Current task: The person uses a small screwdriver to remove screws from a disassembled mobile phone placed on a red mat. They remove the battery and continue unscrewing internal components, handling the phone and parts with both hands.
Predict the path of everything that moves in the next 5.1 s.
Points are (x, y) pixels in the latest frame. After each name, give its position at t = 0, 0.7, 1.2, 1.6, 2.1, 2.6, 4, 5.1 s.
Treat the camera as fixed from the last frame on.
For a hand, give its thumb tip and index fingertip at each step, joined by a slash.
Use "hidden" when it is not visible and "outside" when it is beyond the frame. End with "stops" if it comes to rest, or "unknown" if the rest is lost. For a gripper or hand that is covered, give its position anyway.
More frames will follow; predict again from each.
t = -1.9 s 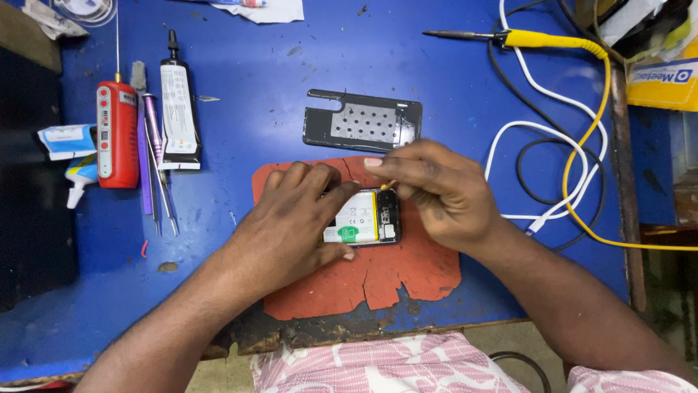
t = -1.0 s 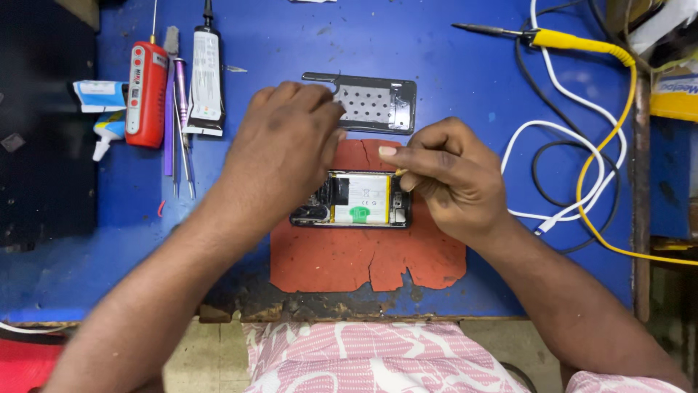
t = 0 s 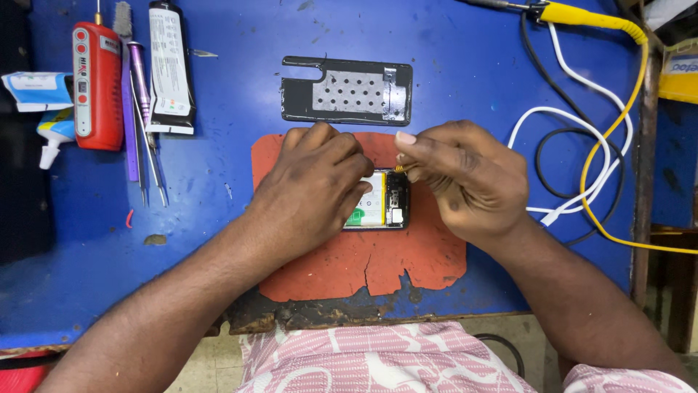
small orange screwdriver: (410, 165) (433, 159) (422, 168) (424, 168) (426, 169) hidden hidden (422, 165)
left hand: (367, 190)/(367, 174) (359, 180)/(362, 173) (360, 164)/(359, 157) (350, 97)/(352, 93) (330, 137)/(336, 128) (382, 238)/(384, 186) (369, 225)/(384, 180) (367, 222)/(383, 181)
right hand: (412, 162)/(405, 139) (424, 155)/(423, 120) (402, 187)/(407, 144) (412, 180)/(405, 167) (424, 182)/(420, 156) (424, 175)/(413, 160) (440, 171)/(404, 155) (430, 172)/(409, 141)

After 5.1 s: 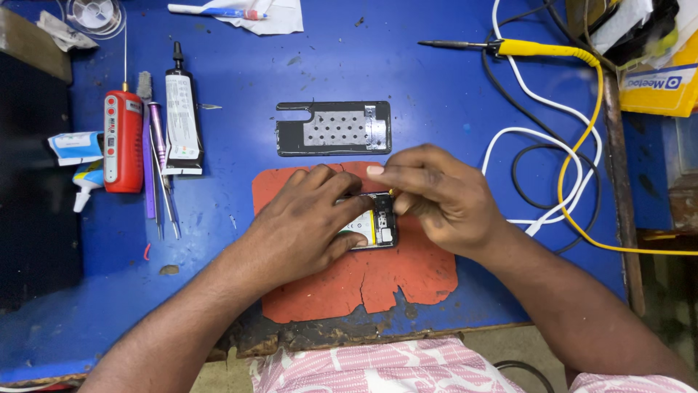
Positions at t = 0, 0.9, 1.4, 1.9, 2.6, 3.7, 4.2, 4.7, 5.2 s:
small orange screwdriver: (397, 191) hidden hidden (397, 192) (398, 191) hidden hidden (396, 193) (421, 171)
left hand: (356, 247)/(367, 208) (356, 246)/(366, 208) (356, 246)/(367, 208) (358, 248)/(368, 209) (355, 244)/(366, 209) (358, 244)/(367, 207) (358, 245)/(369, 206) (361, 215)/(360, 196) (382, 199)/(377, 186)
right hand: (407, 197)/(379, 171) (405, 197)/(372, 182) (396, 197)/(372, 179) (397, 194)/(380, 171) (400, 195)/(381, 169) (398, 201)/(369, 182) (399, 200)/(369, 185) (403, 193)/(369, 168) (407, 184)/(413, 140)

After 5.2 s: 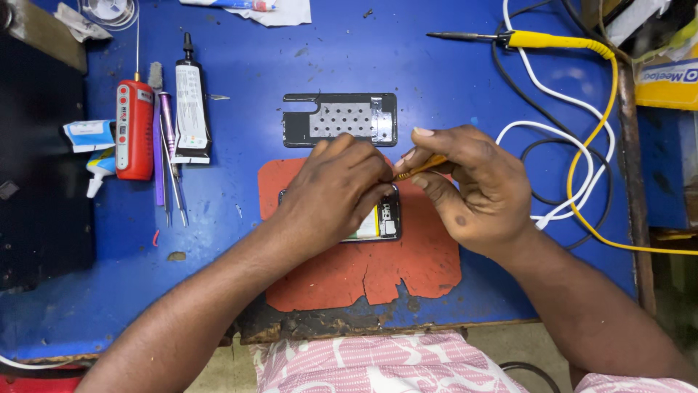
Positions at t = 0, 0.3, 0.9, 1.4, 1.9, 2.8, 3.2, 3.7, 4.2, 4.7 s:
small orange screwdriver: (428, 165) (434, 160) (426, 175) (405, 190) (388, 199) hidden hidden hidden hidden hidden
left hand: (389, 193)/(384, 180) (347, 132)/(347, 125) (369, 257)/(373, 184) (366, 245)/(364, 178) (367, 246)/(367, 181) (365, 249)/(370, 183) stops
right hand: (414, 178)/(420, 133) (422, 167)/(430, 131) (415, 182)/(417, 143) (403, 197)/(393, 167) (391, 201)/(373, 175) (403, 204)/(367, 197) (404, 216)/(369, 204) (411, 216)/(368, 210) (405, 215)/(361, 214) (415, 221)/(366, 216)

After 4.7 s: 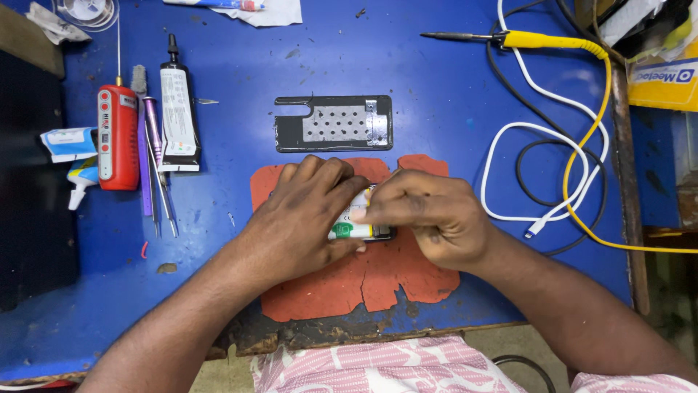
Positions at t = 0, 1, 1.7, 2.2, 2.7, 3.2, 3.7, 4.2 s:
small orange screwdriver: hidden (385, 202) (397, 189) hidden hidden hidden hidden hidden
left hand: (361, 254)/(366, 185) (361, 221)/(363, 186) (320, 147)/(327, 138) (331, 128)/(328, 124) (322, 143)/(326, 134) (362, 241)/(363, 202) stops
right hand: (411, 220)/(361, 217) (401, 197)/(368, 183) (401, 186)/(379, 161) (394, 197)/(371, 202) (419, 201)/(372, 190) (405, 210)/(371, 192) (397, 213)/(373, 192) (414, 210)/(367, 206)

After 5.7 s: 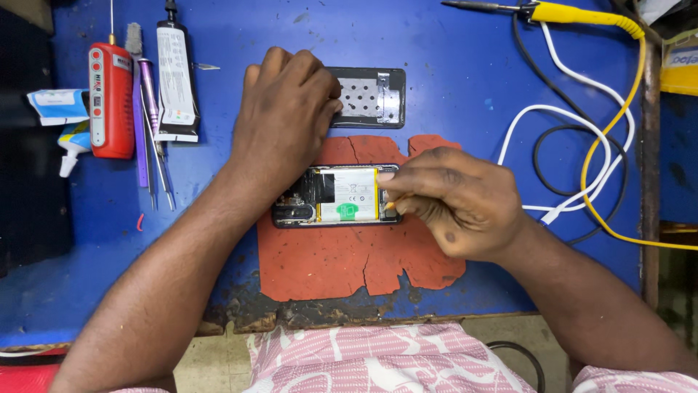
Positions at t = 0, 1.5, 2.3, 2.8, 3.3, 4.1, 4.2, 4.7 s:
small orange screwdriver: (396, 202) hidden hidden hidden hidden (415, 202) (407, 212) hidden
left hand: (336, 104)/(333, 94) (349, 226)/(364, 211) (353, 225)/(363, 209) (355, 223)/(365, 209) (363, 226)/(366, 209) (361, 194)/(364, 185) (354, 183)/(348, 175) (344, 168)/(339, 159)
right hand: (397, 198)/(386, 173) (404, 230)/(369, 228) (416, 233)/(370, 241) (427, 242)/(366, 248) (412, 231)/(363, 235) (413, 204)/(410, 172) (407, 206)/(389, 186) (399, 241)/(384, 220)

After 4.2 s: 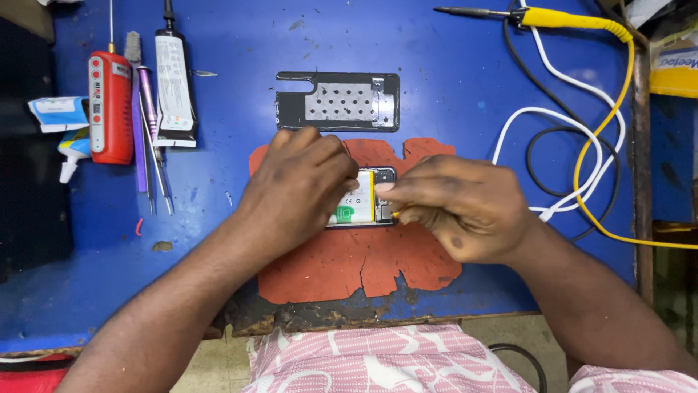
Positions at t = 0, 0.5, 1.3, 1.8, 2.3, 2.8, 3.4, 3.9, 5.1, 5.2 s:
small orange screwdriver: (402, 213) hidden hidden hidden hidden hidden hidden hidden (465, 137) (463, 137)
left hand: (352, 186)/(345, 178) (342, 171)/(337, 163) (350, 185)/(350, 164) (360, 221)/(367, 201) (361, 220)/(369, 198) (362, 220)/(369, 197) (363, 221)/(370, 197) (362, 221)/(369, 197) (344, 150)/(341, 142) (340, 138)/(336, 129)
right hand: (403, 207)/(385, 188) (395, 242)/(381, 221) (401, 251)/(374, 256) (427, 241)/(377, 243) (407, 229)/(380, 234) (415, 223)/(383, 230) (420, 224)/(378, 224) (418, 224)/(378, 225) (456, 134)/(479, 104) (454, 133)/(477, 97)

